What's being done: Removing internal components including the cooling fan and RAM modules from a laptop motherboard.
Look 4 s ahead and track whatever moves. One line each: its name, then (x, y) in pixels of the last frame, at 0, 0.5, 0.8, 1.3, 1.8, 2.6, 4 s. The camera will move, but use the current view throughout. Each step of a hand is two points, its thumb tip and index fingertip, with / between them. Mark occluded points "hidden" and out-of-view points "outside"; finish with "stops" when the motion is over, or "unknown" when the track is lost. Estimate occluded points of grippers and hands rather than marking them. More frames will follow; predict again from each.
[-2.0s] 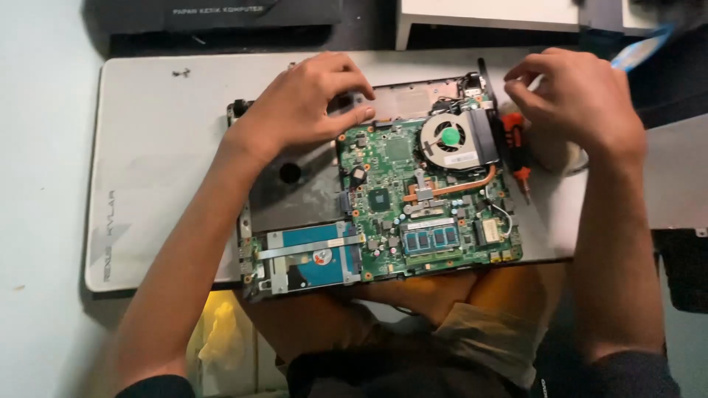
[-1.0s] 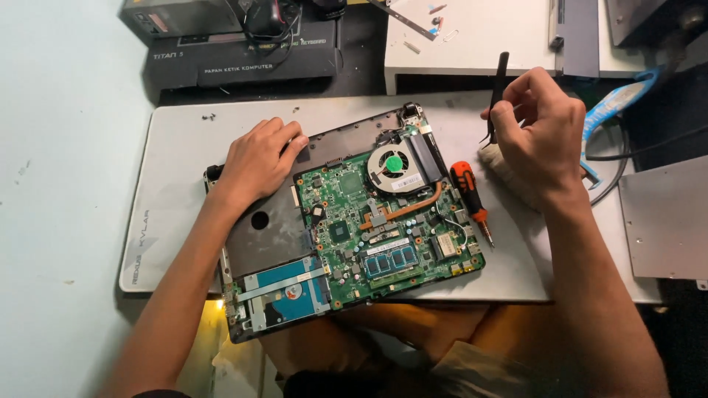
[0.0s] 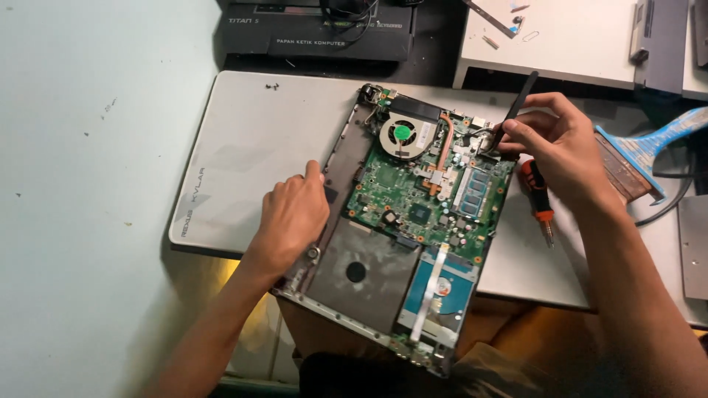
black tweezers: (513, 112) (511, 96) (527, 93) (525, 97) (526, 97) (526, 103) (526, 93)
thin black and white antenna cable: (470, 135) (470, 135) (470, 135) (470, 135) (466, 119) (468, 120) (467, 112)
left hand: (318, 183)/(311, 186) (417, 127)/(411, 104) (460, 152)/(475, 113) (467, 138)/(478, 118) (473, 138)/(482, 121) (474, 138)/(482, 122) (457, 113)/(476, 108)
right hand: (511, 126)/(520, 104) (510, 104)/(522, 89) (526, 101)/(532, 88) (518, 108)/(525, 91) (515, 111)/(526, 94) (513, 110)/(528, 100) (516, 102)/(533, 87)

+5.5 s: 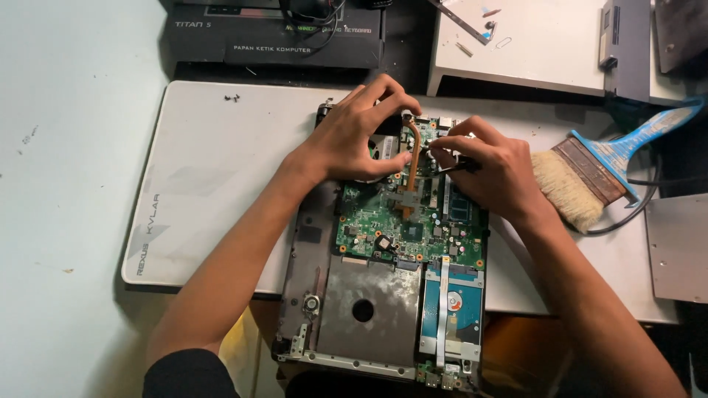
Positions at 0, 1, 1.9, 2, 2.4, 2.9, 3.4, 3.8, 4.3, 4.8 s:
black tweezers: (464, 165) (452, 173) (447, 179) (448, 177) (463, 169) (456, 170) (453, 168) (464, 164) (461, 173) (447, 179)
left hand: (409, 160)/(419, 113) (414, 136)/(401, 137) (409, 137)/(393, 140) (408, 138)/(392, 141) (414, 147)/(388, 149) (412, 146)/(400, 138) (410, 143)/(404, 139) (411, 139)/(406, 137) (401, 137)/(391, 140) (381, 144)/(372, 147)
right hand: (440, 148)/(438, 148) (422, 162)/(417, 160) (413, 173)/(411, 135) (414, 173)/(414, 138) (435, 161)/(430, 136) (438, 152)/(438, 151) (441, 161)/(440, 153) (449, 165)/(448, 156) (429, 169)/(429, 156) (413, 174)/(414, 136)

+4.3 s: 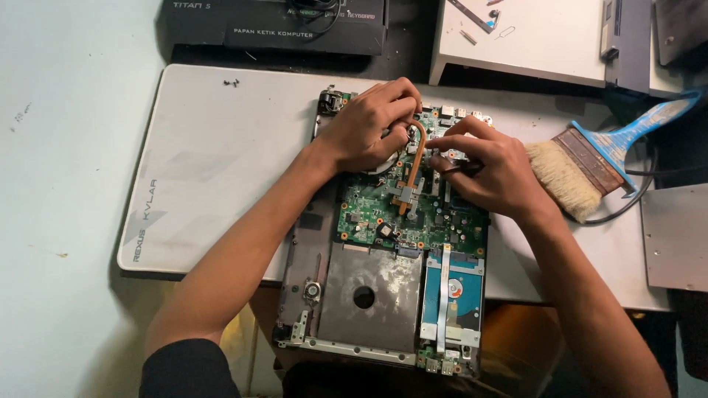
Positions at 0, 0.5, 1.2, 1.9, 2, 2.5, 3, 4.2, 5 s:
black tweezers: (466, 167) (452, 172) (425, 160) (431, 174) (430, 180) (428, 216) (439, 174) (411, 149) (412, 153)
cooling fan with copper heat pipe: (385, 139) (382, 143) (371, 150) (376, 149) (374, 150) (376, 147) (361, 148) (368, 139) (371, 142)
thin black and white antenna cable: hidden (402, 134) (412, 123) (415, 138) (413, 140) (375, 194) (392, 136) (392, 143) (327, 155)
left hand: (407, 128)/(397, 132) (388, 135)/(379, 138) (378, 112)/(393, 120) (410, 130)/(403, 118) (408, 130)/(402, 119) (412, 129)/(403, 119) (363, 75)/(370, 78) (354, 189)/(365, 156) (293, 136)/(296, 144)
right hand: (433, 162)/(434, 149) (419, 166)/(420, 128) (401, 165)/(396, 154) (413, 174)/(419, 166) (412, 178)/(415, 173) (389, 207)/(394, 204) (413, 167)/(390, 144) (383, 176)/(390, 111) (380, 185)/(385, 114)

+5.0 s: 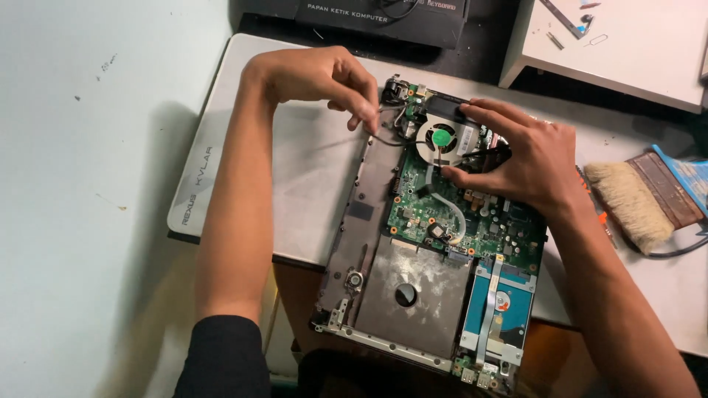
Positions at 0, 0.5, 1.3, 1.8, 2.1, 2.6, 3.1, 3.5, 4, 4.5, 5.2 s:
black tweezers: (483, 156) (545, 143) (541, 153) (538, 159) (557, 166) (552, 169) (542, 166) (546, 179) (550, 181) (553, 177) (541, 174)
cooling fan with copper heat pipe: (441, 138) (497, 117) (518, 108) (522, 101) (525, 108) (523, 103) (525, 104) (521, 98) (521, 100) stops
thin black and white antenna cable: (400, 145) (432, 226) (461, 208) stops
left hand: (372, 120)/(370, 129) (396, 103)/(403, 90) (512, 126)/(513, 108) (509, 135)/(511, 95) (513, 141)/(521, 96) (511, 140)/(515, 95) (508, 139)/(512, 95) (511, 134)/(508, 93) (511, 135)/(507, 98) stops
right hand: (444, 184)/(460, 110) (501, 160)/(513, 89) (692, 81)/(575, 107) (508, 142)/(526, 90) (526, 139)/(534, 106) (521, 142)/(532, 98) (518, 141)/(524, 98) (515, 147)/(539, 172) (526, 144)/(543, 156) (531, 142)/(543, 159) (519, 142)/(526, 108)

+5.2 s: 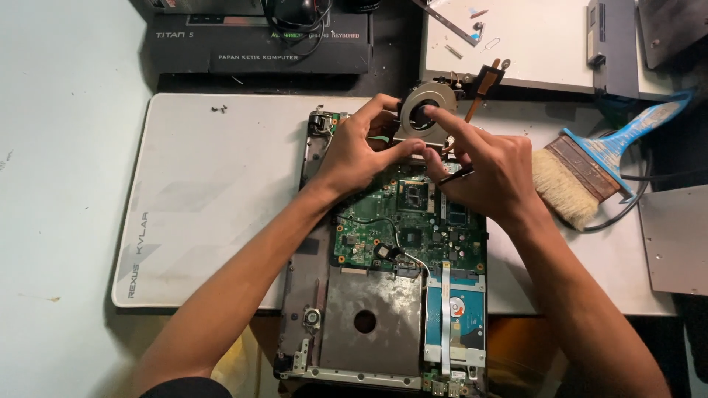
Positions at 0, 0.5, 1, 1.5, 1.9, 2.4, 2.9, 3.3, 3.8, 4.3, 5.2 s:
black tweezers: (457, 175) (470, 174) (472, 172) (466, 166) (472, 179) (462, 184) (461, 181) (455, 182) (453, 181) (466, 174) (463, 179)
right hand: (432, 149)/(427, 118) (444, 147)/(465, 172) (446, 141)/(470, 171) (444, 139)/(462, 156) (446, 148)/(466, 162) (439, 150)/(464, 166) (441, 149)/(446, 135) (431, 153)/(437, 138) (423, 151)/(423, 119) (444, 143)/(437, 115) (441, 150)/(444, 147)

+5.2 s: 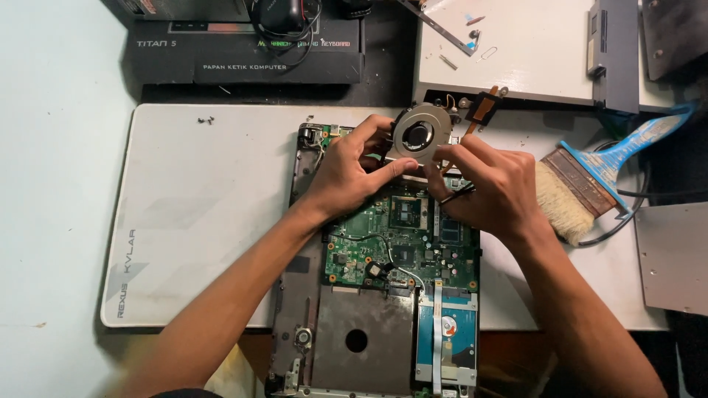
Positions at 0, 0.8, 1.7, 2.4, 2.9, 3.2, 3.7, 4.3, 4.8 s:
black tweezers: (457, 193) (463, 195) (497, 169) (585, 119) (577, 109) (583, 112) (537, 121) (553, 108) (441, 143)
cooling fan with copper heat pipe: (417, 135) (417, 134) (390, 109) (530, 59) (537, 68) (538, 64) (517, 57) (538, 43) (523, 42)
left hand: (413, 163)/(406, 135) (413, 161)/(406, 133) (385, 127)/(383, 107) (411, 157)/(408, 113) (407, 153)/(412, 128) (390, 133)/(391, 98) (276, 65)/(294, 67) (325, 93)/(330, 103) (316, 96)/(326, 110)
right hand: (435, 163)/(438, 160) (435, 164)/(436, 158) (468, 133)/(474, 135) (582, 80)/(578, 65) (590, 92)/(584, 63) (606, 101)/(592, 60) (525, 94)/(531, 74) (559, 79)/(547, 67) (440, 150)/(431, 132)

